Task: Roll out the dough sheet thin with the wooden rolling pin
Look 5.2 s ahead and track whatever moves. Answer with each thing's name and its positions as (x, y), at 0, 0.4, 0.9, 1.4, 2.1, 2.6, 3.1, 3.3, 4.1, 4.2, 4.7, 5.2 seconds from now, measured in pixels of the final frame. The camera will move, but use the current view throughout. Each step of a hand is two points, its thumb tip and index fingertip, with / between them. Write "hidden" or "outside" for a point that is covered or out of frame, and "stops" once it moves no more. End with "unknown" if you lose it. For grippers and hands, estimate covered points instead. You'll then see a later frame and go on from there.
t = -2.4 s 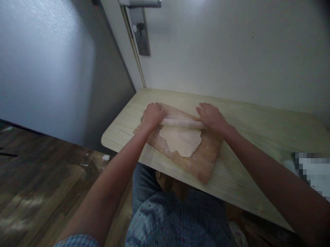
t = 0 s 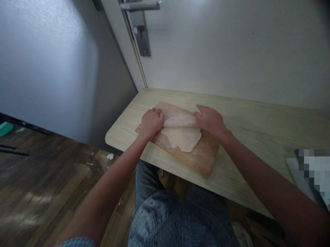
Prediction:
wooden rolling pin: (180, 123) (180, 131) (181, 129) (181, 121) (181, 117) (181, 119) (179, 125) (180, 128) (180, 123) (180, 121) (180, 122) (181, 135)
left hand: (161, 113)/(161, 115) (160, 127)/(159, 120) (162, 122)/(162, 118) (162, 111)/(163, 112) (160, 102)/(160, 100) (161, 106)/(160, 108) (162, 117)/(161, 118) (161, 123)/(162, 121) (164, 115)/(163, 119) (164, 114)/(162, 118) (166, 118)/(162, 124) (166, 132)/(163, 130)
right hand: (197, 112)/(197, 108) (196, 129)/(195, 120) (196, 123)/(195, 117) (192, 109)/(194, 105) (193, 100)/(196, 101) (194, 106)/(195, 108) (195, 119)/(192, 113) (197, 129)/(193, 120) (193, 112)/(193, 104) (193, 109)/(193, 103) (193, 114)/(193, 107) (195, 133)/(193, 123)

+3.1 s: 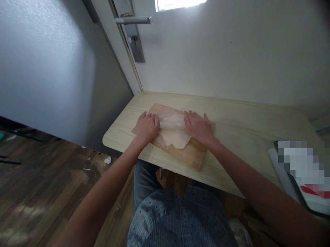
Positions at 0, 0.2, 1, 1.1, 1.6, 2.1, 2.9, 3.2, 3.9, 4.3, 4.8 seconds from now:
wooden rolling pin: (173, 124) (174, 128) (174, 123) (174, 121) (174, 122) (175, 133) (173, 121) (173, 118) (173, 116) (172, 118) (171, 123)
left hand: (156, 118)/(156, 119) (156, 123)/(157, 122) (159, 116)/(158, 120) (159, 114)/(157, 119) (160, 118)/(157, 124) (161, 131)/(158, 130) (160, 107)/(158, 111) (158, 100)/(157, 108) (156, 102)/(155, 107) (156, 107)/(156, 110) (157, 117)/(157, 115)
right hand: (187, 118)/(185, 113) (189, 127)/(185, 119) (186, 112)/(186, 105) (185, 109)/(186, 104) (186, 114)/(186, 107) (187, 131)/(185, 122) (182, 111)/(183, 108) (182, 104)/(185, 107) (182, 102)/(184, 106) (182, 106)/(184, 110) (181, 119)/(181, 118)

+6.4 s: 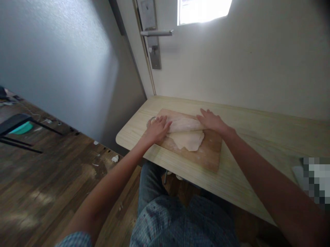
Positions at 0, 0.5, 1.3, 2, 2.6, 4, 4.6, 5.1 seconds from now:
wooden rolling pin: (183, 128) (187, 127) (185, 126) (187, 130) (188, 133) (188, 134) (191, 139) (191, 143)
left hand: (169, 122)/(167, 117) (164, 116)/(165, 111) (176, 115)/(172, 108) (179, 120)/(181, 116) (176, 125)/(180, 120) (178, 137)/(178, 124) (177, 145)/(177, 132) (175, 151)/(176, 138)
right hand: (198, 116)/(200, 111) (206, 120)/(205, 112) (198, 122)/(194, 118) (196, 126)/(189, 123) (198, 144)/(187, 130) (195, 157)/(188, 136) (192, 167)/(184, 143) (190, 178)/(182, 153)

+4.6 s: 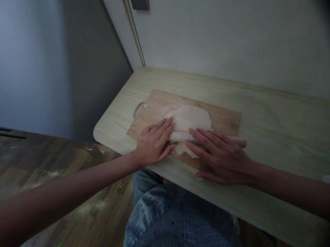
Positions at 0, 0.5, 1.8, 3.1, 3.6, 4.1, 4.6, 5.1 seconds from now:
wooden rolling pin: (196, 139) (195, 145) (228, 103) (216, 110) (209, 119) (217, 114) stops
flat dough sheet: (187, 130) (187, 130) (187, 132) (185, 129) (193, 138) (202, 143) (198, 141) (199, 142)
wooden cutting board with metal handle: (185, 133) (185, 133) (185, 133) (185, 133) (185, 138) (191, 140) (187, 140) (187, 140)
left hand: (176, 147)/(175, 126) (173, 154)/(175, 136) (210, 117)/(198, 127) (177, 126)/(174, 113) (183, 134)/(179, 120) (212, 177)/(219, 146) (221, 165)/(224, 136) (219, 171)/(226, 136)
right hand: (195, 176)/(185, 144) (191, 188)/(182, 158) (242, 119)/(229, 131) (231, 124)/(228, 134) (232, 126)/(230, 136) (238, 122)/(228, 129) (242, 121)/(230, 128) (242, 121)/(232, 128)

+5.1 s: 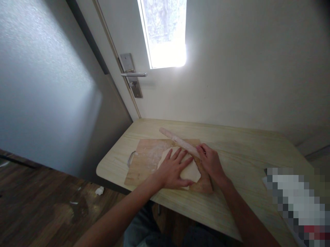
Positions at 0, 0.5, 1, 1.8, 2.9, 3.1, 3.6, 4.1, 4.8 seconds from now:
wooden rolling pin: (184, 144) (184, 143) (181, 144) (177, 156) (179, 148) (179, 145) (178, 145) (176, 154) (177, 152)
flat dough sheet: (179, 166) (177, 160) stops
left hand: (193, 186)/(194, 158) (194, 162)/(183, 146) (177, 154)/(172, 142) (160, 149)/(162, 143) (162, 134)/(162, 135) (162, 130)/(162, 133) (161, 133)/(160, 135) (162, 150)/(162, 147) (164, 145)/(163, 143)
right hand: (197, 146)/(196, 152) (198, 146)/(197, 151) (195, 147)/(195, 153) (195, 149)/(192, 143) (194, 133)/(194, 128) (195, 129)/(194, 127) (195, 131)/(193, 132) (193, 153)/(191, 146) (188, 146)/(189, 137)

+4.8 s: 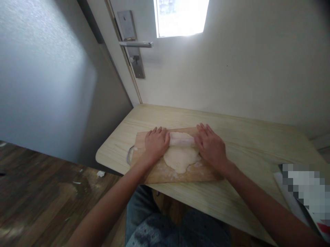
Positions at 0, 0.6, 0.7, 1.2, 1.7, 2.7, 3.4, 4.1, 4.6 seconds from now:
wooden rolling pin: (182, 142) (181, 135) (181, 135) (180, 129) (180, 129) (179, 134) (180, 142) (182, 141) (181, 137)
flat dough sheet: (181, 152) (181, 152) (181, 152) (181, 152) (181, 150) (179, 157) (179, 159) stops
wooden cutting board with metal handle: (176, 155) (176, 155) (176, 155) (176, 155) (175, 155) (173, 163) stops
left hand: (168, 134)/(167, 132) (167, 122)/(165, 125) (166, 120)/(164, 124) (165, 117)/(164, 121) (166, 119)/(164, 121) (169, 127)/(164, 133) (165, 136)/(166, 130) (169, 133)/(167, 137) (170, 130)/(166, 135)
right hand: (196, 136)/(197, 126) (195, 125)/(196, 121) (196, 123)/(197, 121) (195, 120)/(195, 122) (194, 122)/(192, 120) (192, 134)/(194, 137) (195, 134)/(192, 129) (194, 132)/(194, 136) (193, 128)/(195, 133)

